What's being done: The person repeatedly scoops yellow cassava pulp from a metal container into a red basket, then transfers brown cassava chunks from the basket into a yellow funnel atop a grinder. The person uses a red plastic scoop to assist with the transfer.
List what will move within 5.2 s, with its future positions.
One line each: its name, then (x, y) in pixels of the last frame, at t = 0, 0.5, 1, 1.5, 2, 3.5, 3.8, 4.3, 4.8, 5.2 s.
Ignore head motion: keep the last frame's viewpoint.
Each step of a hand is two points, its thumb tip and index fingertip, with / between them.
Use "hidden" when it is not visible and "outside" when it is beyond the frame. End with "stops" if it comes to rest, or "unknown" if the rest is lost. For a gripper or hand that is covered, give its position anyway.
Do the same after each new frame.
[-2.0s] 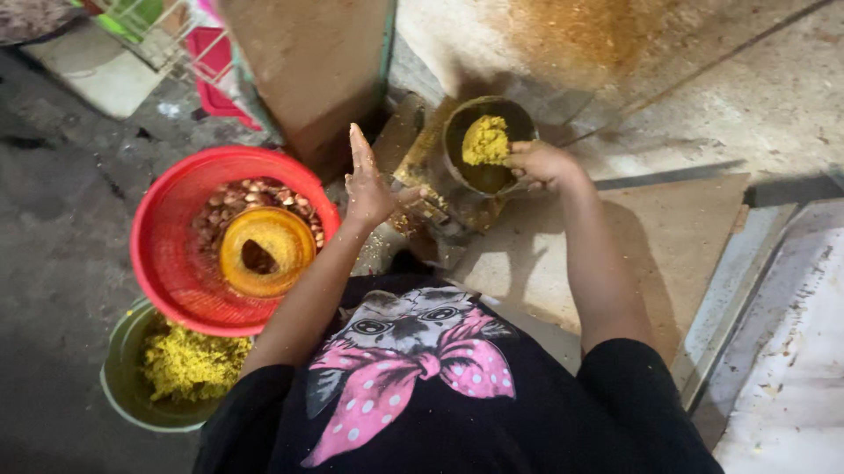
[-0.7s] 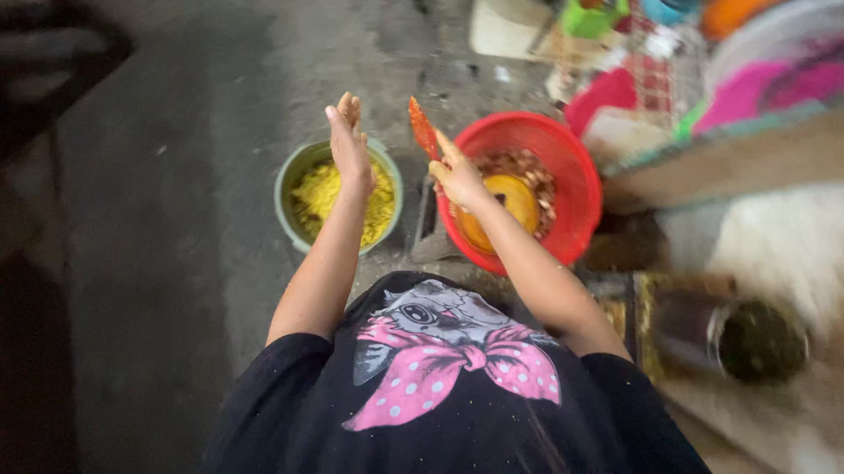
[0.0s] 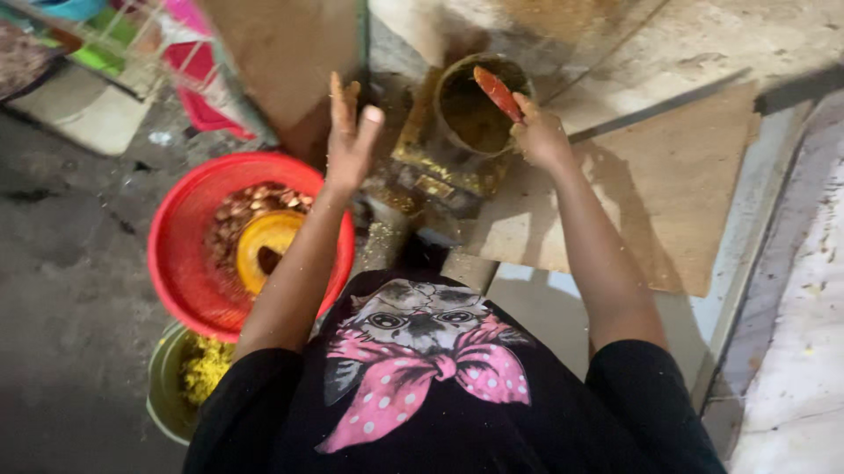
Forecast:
red plastic scoop: (497, 92) hidden hidden hidden hidden (479, 113) (509, 121) (280, 266) (187, 317) (234, 269)
yellow funnel: (273, 250) (273, 250) (273, 250) (273, 250) (273, 250) (273, 250) (273, 250) (273, 250) (273, 250) (293, 260)
clump of yellow pulp: hidden hidden hidden hidden hidden (470, 105) (501, 112) (265, 268) hidden hidden
left hand: (376, 111)/(329, 75) (472, 178)/(438, 98) (472, 180)/(434, 101) (472, 183)/(434, 106) (470, 185)/(432, 107) (452, 166)/(384, 113) (391, 193)/(328, 174) (194, 323)/(161, 321) (165, 399)/(152, 395) (276, 284)/(283, 277)
right hand: (513, 126)/(513, 91) (482, 107)/(482, 114) (494, 147)/(492, 149) (465, 128)/(466, 129) (454, 142)/(454, 141) (481, 125)/(479, 125) (510, 132)/(510, 134) (301, 271)/(308, 271) (233, 327)/(212, 302) (307, 270)/(298, 271)

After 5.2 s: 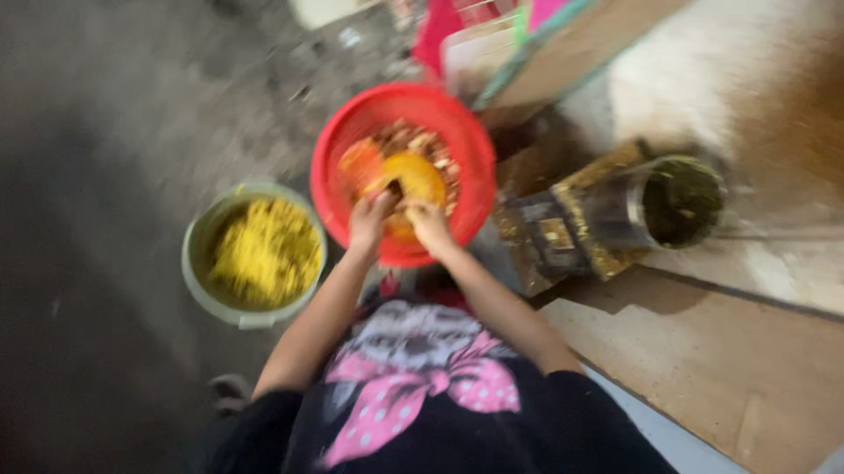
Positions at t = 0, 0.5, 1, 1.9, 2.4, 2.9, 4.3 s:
red plastic scoop: (363, 166) (357, 188) (388, 178) (407, 196) (295, 214) (320, 214) (277, 121)
yellow funnel: (409, 192) (397, 211) (554, 210) (657, 210) stops
left hand: (382, 200)/(388, 200) (386, 212)/(369, 204) (389, 207)/(380, 201) (397, 217)/(389, 217) (306, 244)/(292, 240) (323, 242)/(311, 241) (294, 152)/(284, 149)
right hand: (407, 209)/(400, 206) (431, 210)/(435, 209) (610, 260)/(599, 250) (541, 284)/(538, 282) (562, 263)/(558, 253) (573, 252)/(549, 251) (495, 225)/(505, 199)

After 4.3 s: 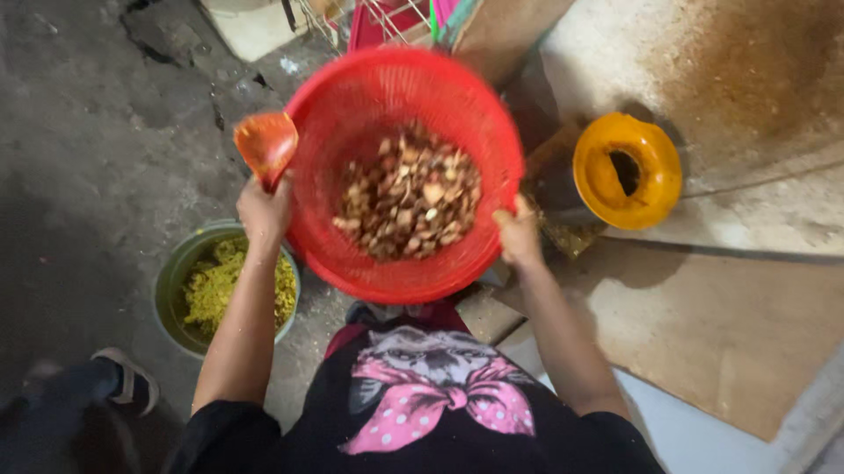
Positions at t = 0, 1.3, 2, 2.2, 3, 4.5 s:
red plastic scoop: (266, 147) (360, 131) (401, 103) (378, 110) (458, 170) (458, 170)
red plastic basket: (400, 176) (348, 197) stops
handful of brown cassava chunks: hidden hidden (373, 164) (374, 177) (595, 135) (667, 166)
left hand: (286, 176)/(275, 175) (335, 151)/(328, 170) (369, 146)/(361, 137) (369, 153)/(341, 144) (607, 99)/(604, 107) (639, 125)/(665, 124)
right hand: (495, 212)/(499, 185) (399, 143)/(385, 157) (379, 153)/(369, 165) (386, 155)/(374, 168) (627, 100)/(608, 116) (712, 172)/(700, 166)

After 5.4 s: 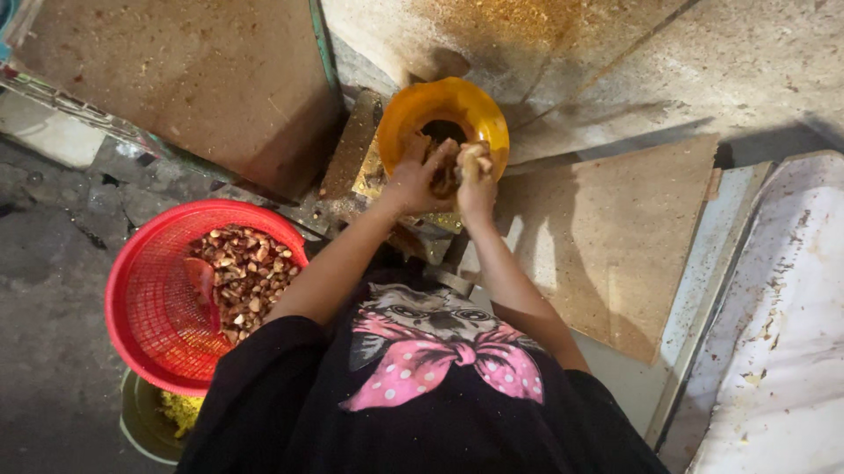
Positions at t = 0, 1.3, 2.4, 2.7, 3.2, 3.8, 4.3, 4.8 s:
handful of brown cassava chunks: (460, 166) (448, 168) (445, 163) (440, 157) (439, 160) (422, 156) (425, 153) (434, 166)
left hand: (447, 206)/(447, 143) (436, 181)/(433, 144) (426, 185)/(438, 138) (421, 172)/(416, 134) (418, 170)/(420, 137) (420, 179)/(404, 123) (415, 170)/(410, 126) (427, 150)/(421, 121)
right hand: (468, 150)/(461, 149) (444, 184)/(451, 162) (441, 189)/(439, 156) (440, 179)/(441, 151) (436, 177)/(444, 149) (436, 189)/(430, 164) (434, 186)/(439, 152) (439, 182)/(447, 153)

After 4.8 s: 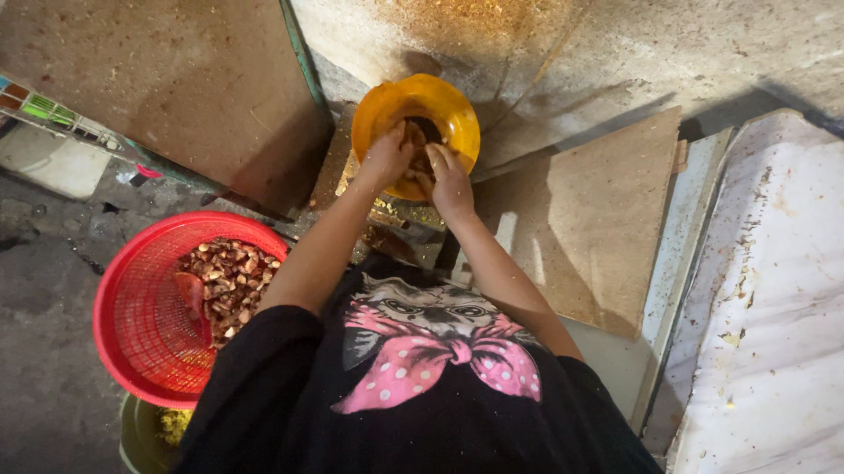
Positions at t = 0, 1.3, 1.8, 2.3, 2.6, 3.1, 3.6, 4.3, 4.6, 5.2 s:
left hand: (410, 144)/(402, 117) (417, 173)/(411, 156) (422, 177)/(418, 138) (417, 164)/(410, 136) (418, 174)/(404, 134) (421, 159)/(409, 139) (301, 128)/(299, 117) (165, 336)/(172, 344) (194, 323)/(205, 320) (189, 275)/(180, 282)
right hand: (423, 173)/(428, 143) (427, 167)/(432, 138) (426, 172)/(423, 144) (447, 176)/(439, 140) (437, 174)/(439, 145) (436, 160)/(445, 134) (429, 174)/(430, 151) (309, 216)/(310, 207) (251, 268)/(244, 291) (240, 263)/(234, 280)

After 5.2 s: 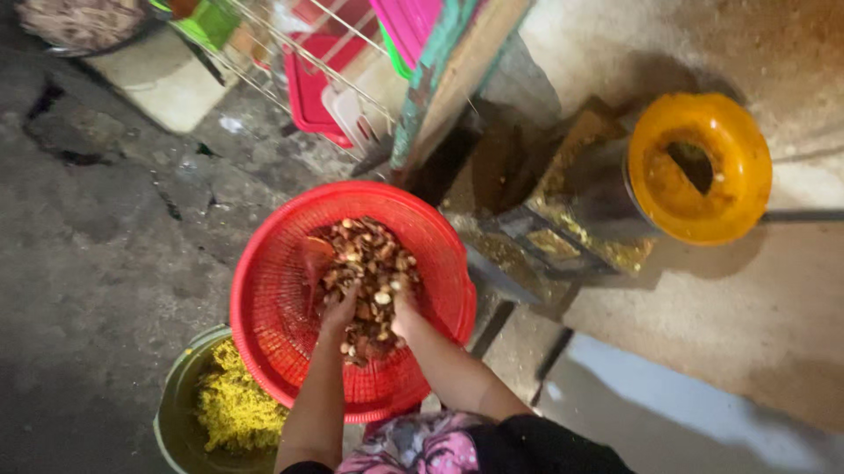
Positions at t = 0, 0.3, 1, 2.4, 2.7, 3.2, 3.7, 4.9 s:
handful of brown cassava chunks: (373, 313) (362, 307) (400, 301) (778, 159) (782, 172) (818, 190) (802, 212) (788, 215)
left hand: (358, 284)/(339, 284) (359, 281)/(357, 283) (390, 277)/(390, 272) (830, 150)/(784, 139) (823, 164)/(790, 147) (828, 189)/(813, 165) (783, 256)/(798, 176) (762, 253)/(783, 166)
right hand: (407, 276)/(391, 290) (380, 281)/(368, 295) (415, 270)/(402, 279) (798, 150)/(761, 148) (810, 158)/(780, 149) outside/(827, 165) (818, 202)/(824, 182) (794, 238)/(838, 205)

